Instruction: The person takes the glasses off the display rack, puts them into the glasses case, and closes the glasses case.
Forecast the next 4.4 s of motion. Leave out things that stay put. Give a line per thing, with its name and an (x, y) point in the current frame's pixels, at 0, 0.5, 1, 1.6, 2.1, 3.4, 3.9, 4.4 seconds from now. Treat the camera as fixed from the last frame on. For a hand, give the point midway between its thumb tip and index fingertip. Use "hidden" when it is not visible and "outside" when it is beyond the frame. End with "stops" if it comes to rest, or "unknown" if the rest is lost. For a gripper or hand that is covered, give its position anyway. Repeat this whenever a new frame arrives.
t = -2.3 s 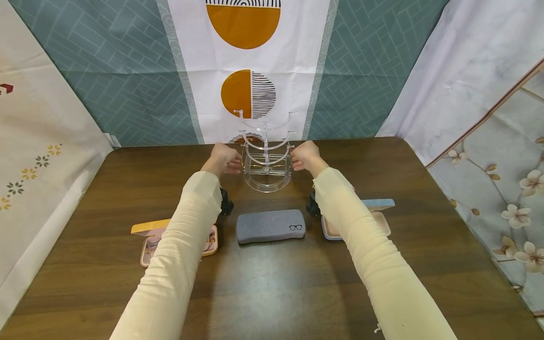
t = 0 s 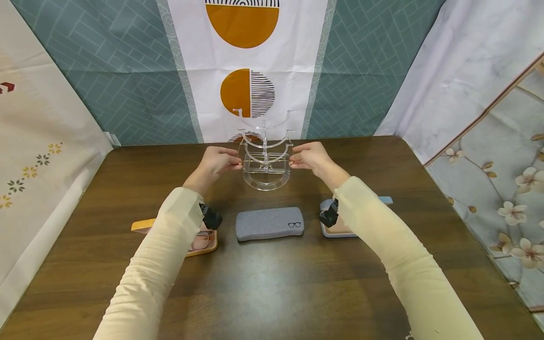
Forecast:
gold wire-frame glasses: (266, 165) (266, 170) (267, 173) (267, 179) (267, 185) (266, 197) stops
left hand: (236, 157) (235, 160) (235, 164) (235, 169) (231, 175) (232, 191) (235, 192) (236, 194)
right hand: (290, 154) (291, 157) (293, 161) (294, 166) (294, 170) (295, 179) stops

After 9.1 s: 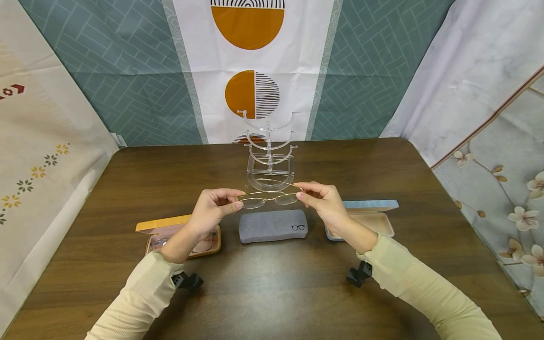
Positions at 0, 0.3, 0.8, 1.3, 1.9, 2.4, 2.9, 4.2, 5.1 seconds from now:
gold wire-frame glasses: (269, 199) (270, 200) (269, 199) (271, 200) (271, 201) (271, 200) (272, 200) (311, 207) (337, 217)
left hand: (241, 199) (241, 199) (241, 199) (242, 199) (246, 205) (248, 206) (249, 205) (289, 212) (317, 220)
right hand: (293, 190) (293, 190) (293, 192) (294, 193) (294, 193) (295, 195) (296, 195) (333, 208) (361, 220)

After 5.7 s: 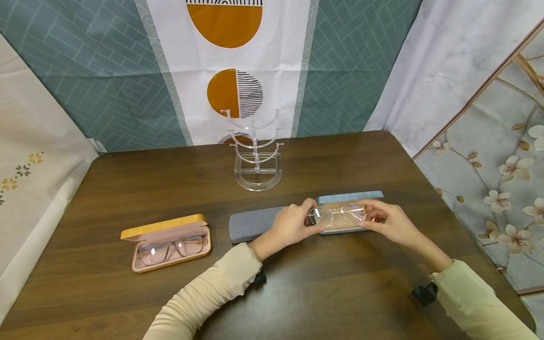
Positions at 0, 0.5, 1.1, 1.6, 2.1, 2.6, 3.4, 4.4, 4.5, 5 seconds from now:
gold wire-frame glasses: (337, 214) (343, 215) (348, 219) (349, 218) (348, 216) (347, 219) (347, 219) (347, 219) (347, 219) hidden
left hand: (317, 219) (322, 219) (321, 218) (318, 220) (316, 221) (314, 207) (326, 196) (327, 210) (327, 210) (322, 215)
right hand: (358, 216) (364, 218) (369, 213) (368, 211) (370, 210) (376, 205) (374, 192) (373, 203) (373, 204) (367, 205)

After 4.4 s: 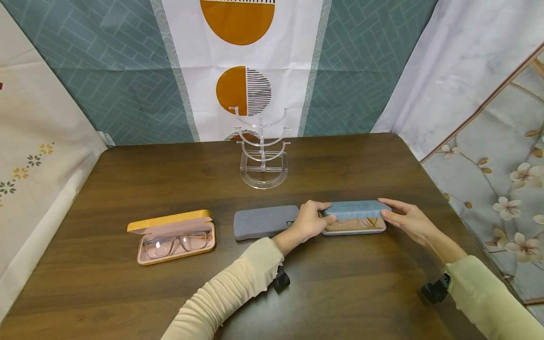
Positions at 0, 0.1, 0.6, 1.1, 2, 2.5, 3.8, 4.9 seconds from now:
left hand: (332, 210) (332, 211) (327, 215) (324, 207) (312, 202) (292, 202) (181, 197) (140, 233)
right hand: (379, 205) (379, 206) (372, 207) (372, 202) (351, 194) (329, 193) (238, 200) (201, 223)

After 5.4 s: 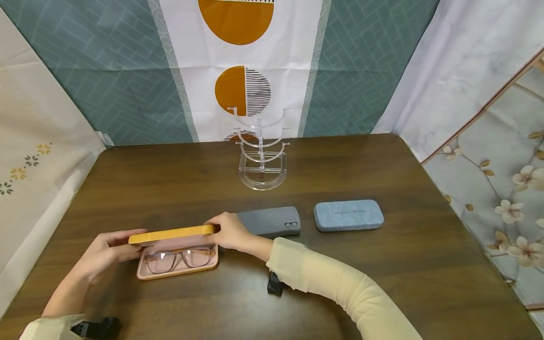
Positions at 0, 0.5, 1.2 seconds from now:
right hand: (199, 235) (192, 224) (197, 232)

